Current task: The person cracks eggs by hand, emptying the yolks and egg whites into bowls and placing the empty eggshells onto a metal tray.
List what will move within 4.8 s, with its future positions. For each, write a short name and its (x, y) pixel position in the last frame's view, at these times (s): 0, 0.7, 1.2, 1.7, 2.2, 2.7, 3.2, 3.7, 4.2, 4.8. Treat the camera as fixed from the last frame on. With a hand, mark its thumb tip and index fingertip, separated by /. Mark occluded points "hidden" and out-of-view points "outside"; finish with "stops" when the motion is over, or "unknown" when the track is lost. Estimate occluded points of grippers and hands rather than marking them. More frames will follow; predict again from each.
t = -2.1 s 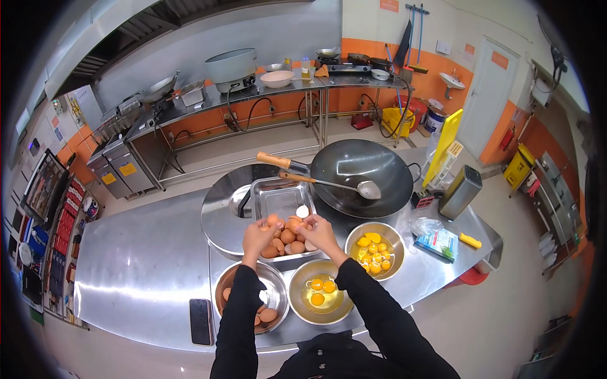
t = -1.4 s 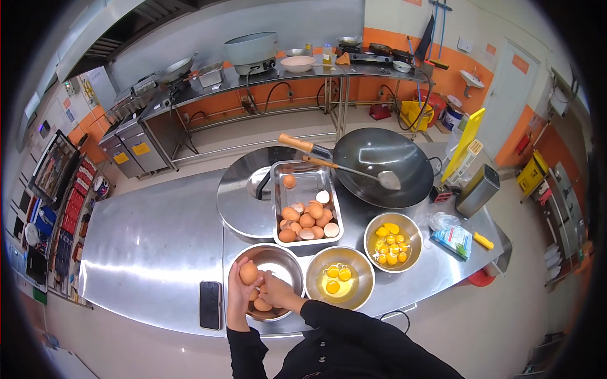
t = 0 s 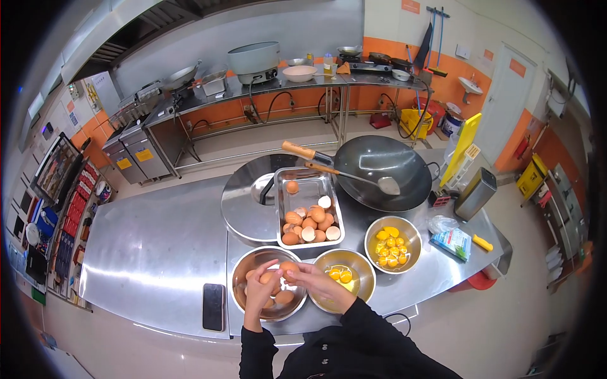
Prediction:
brown egg: (267, 278) (315, 273) (319, 273) (317, 271) (322, 271) (319, 271) (310, 263) (280, 271) (252, 277) (246, 306)
brown egg: (288, 268) (330, 268) (333, 267) (333, 267) (333, 268) (330, 265) (322, 256) (304, 207) (288, 200) (288, 200)
left hand: (280, 272)/(279, 264) (334, 274)/(325, 263) (336, 273)/(327, 261) (331, 273)/(328, 262) (334, 277)/(333, 260) (329, 274)/(331, 256) (327, 264)/(317, 251) (301, 206)/(288, 208) (239, 263)/(255, 263) (230, 296)/(246, 292)
right hand: (289, 272)/(282, 268) (332, 274)/(333, 259) (337, 273)/(337, 257) (341, 270)/(338, 256) (346, 272)/(336, 258) (353, 268)/(343, 255) (357, 265)/(357, 250) (318, 212)/(322, 203) (295, 217)/(300, 217) (279, 301)/(278, 292)

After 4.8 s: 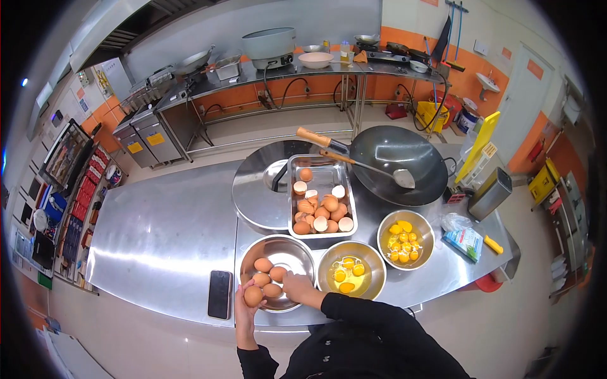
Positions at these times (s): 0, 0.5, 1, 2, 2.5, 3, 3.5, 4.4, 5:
brown egg: (253, 296) (267, 284) (272, 281) (322, 272) (335, 273) (333, 273) (333, 271) (332, 256) (293, 246)
brown egg: (287, 282) (274, 278) (285, 275) (349, 268) (360, 267) (359, 266) (352, 265) (355, 244) (319, 199)
left hand: (237, 285)/(253, 281) (248, 275)/(265, 268) (254, 272)/(269, 265) (339, 274)/(334, 263) (351, 273)/(348, 259) (348, 272)/(347, 258) (341, 271)/(346, 257) (343, 254)/(348, 236) (320, 209)/(306, 206)
right hand: (287, 291)/(286, 282) (270, 286)/(270, 265) (280, 282)/(281, 261) (343, 276)/(343, 257) (350, 275)/(353, 257) (357, 276)/(356, 257) (365, 276)/(365, 257) (369, 262)/(375, 243) (334, 206)/(336, 200)

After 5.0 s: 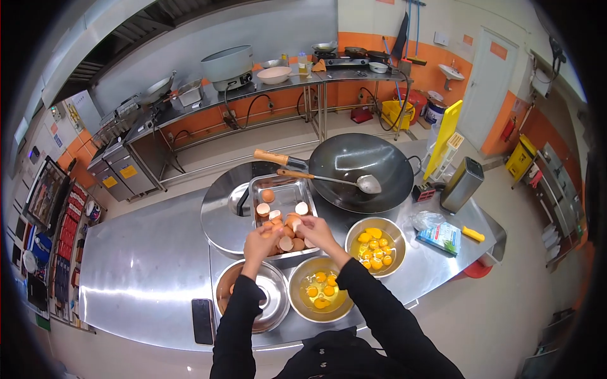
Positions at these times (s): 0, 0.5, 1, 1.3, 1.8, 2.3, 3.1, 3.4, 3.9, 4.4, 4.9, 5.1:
brown egg: (258, 270) (236, 265) (232, 302) (240, 300) (247, 299) (285, 298) (314, 290) (315, 291) (316, 290) stops
brown egg: (253, 298) (250, 296) (253, 283) (244, 300) (268, 295) (304, 300) (336, 291) (338, 291) (336, 294) (338, 293) stops
left hand: (281, 230)/(269, 228) (224, 252)/(238, 252) (215, 299)/(225, 289) (223, 296)/(236, 286) (244, 297)/(242, 285) (287, 304)/(279, 278) (314, 296)/(313, 280) (318, 298)/(313, 280) (318, 295)/(313, 278) (319, 295)/(315, 277) stops
right hand: (295, 224)/(298, 218) (254, 298)/(249, 288) (253, 286)/(253, 274) (252, 306)/(246, 285) (277, 287)/(266, 281) (291, 306)/(287, 292) (317, 296)/(317, 284) (321, 297)/(320, 283) (322, 296)/(323, 281) stops

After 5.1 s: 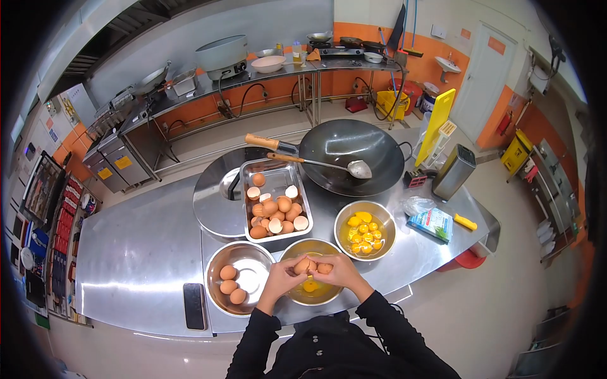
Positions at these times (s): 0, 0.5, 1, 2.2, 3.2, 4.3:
brown egg: (304, 266) (302, 265) (300, 261) (305, 259) (265, 190) (264, 189)
brown egg: (324, 268) (327, 267) (332, 262) (332, 261) hidden (268, 260)
brown egg: (228, 273) (228, 273) (228, 273) (228, 273) hidden (241, 270)
left hand: (307, 274)/(306, 255) (303, 273)/(302, 254) (303, 273)/(304, 250) (300, 269)/(313, 252) (263, 193)/(253, 174) (244, 270)/(241, 263)
right hand: (312, 274)/(310, 258) (316, 272)/(312, 256) (323, 265)/(315, 251) (322, 264)/(315, 249) (277, 192)/(283, 184) (266, 263)/(262, 249)

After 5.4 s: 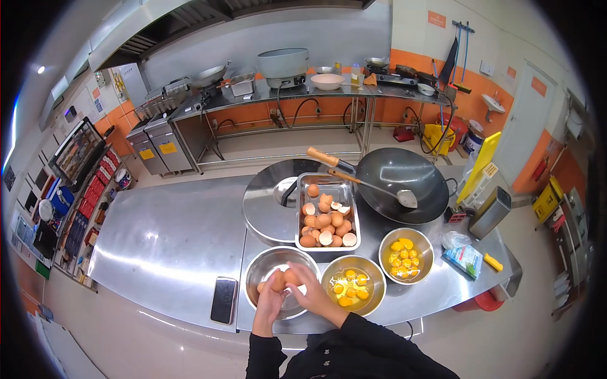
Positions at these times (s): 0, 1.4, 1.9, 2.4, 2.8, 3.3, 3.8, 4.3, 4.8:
brown egg: (293, 277) (368, 283) (371, 281) (380, 280) (381, 281) (366, 281) (351, 280) (337, 279) (302, 277)
brown egg: (277, 280) (361, 278) (364, 273) (371, 267) (362, 267) (335, 229) hidden hidden hidden
brown egg: (262, 287) (262, 287) (262, 287) (262, 287) (262, 287) (262, 287) (262, 286) (261, 286) (290, 281)
left hand: (271, 276)/(279, 269) (353, 286)/(349, 272) (354, 282)/(352, 267) (352, 281)/(361, 260) (348, 281)/(356, 261) (332, 233)/(320, 225) (286, 265)/(282, 253) (275, 281)/(268, 277) (276, 270)/(296, 268)
right hand: (291, 284)/(291, 265) (355, 286)/(359, 274) (359, 281)/(363, 269) (370, 280)/(369, 264) (373, 280)/(374, 265) (356, 234)/(356, 235) (340, 224)/(340, 228) (339, 272)/(330, 270) (300, 287)/(301, 266)

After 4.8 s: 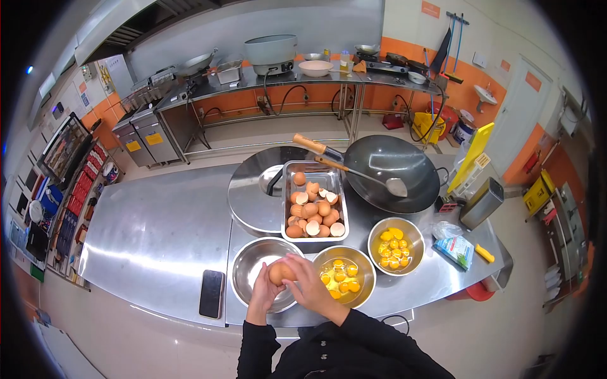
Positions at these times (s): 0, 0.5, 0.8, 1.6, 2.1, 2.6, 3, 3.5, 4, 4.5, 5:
brown egg: (288, 271) (289, 270) (315, 274) (362, 275) (365, 278) (365, 277) (373, 276) (356, 274) (341, 272) (326, 270) (335, 270)
brown egg: (277, 274) (271, 277) (286, 276) (348, 274) (355, 275) (355, 273) (349, 268) (337, 263) hidden hidden hidden
brown egg: (262, 289) (262, 289) (262, 289) (262, 289) (262, 289) (262, 289) (262, 289) (262, 289) (261, 285) (260, 281) (319, 270)
left hand: (262, 262)/(282, 260) (261, 265)/(276, 262) (289, 277)/(292, 260) (343, 281)/(343, 264) (350, 281)/(348, 267) (347, 279)/(346, 262) (335, 278)/(345, 263) (337, 270)/(331, 255) (299, 215)/(288, 198) (262, 291)/(259, 277) (309, 274)/(319, 257)
right hand: (287, 281)/(286, 260) (288, 277)/(286, 261) (299, 274)/(297, 264) (347, 280)/(346, 272) (350, 282)/(353, 268) (352, 280)/(353, 261) (365, 275)/(361, 260) (354, 270)/(357, 265) (328, 199)/(338, 195) (325, 264)/(316, 261) (328, 279)/(336, 257)

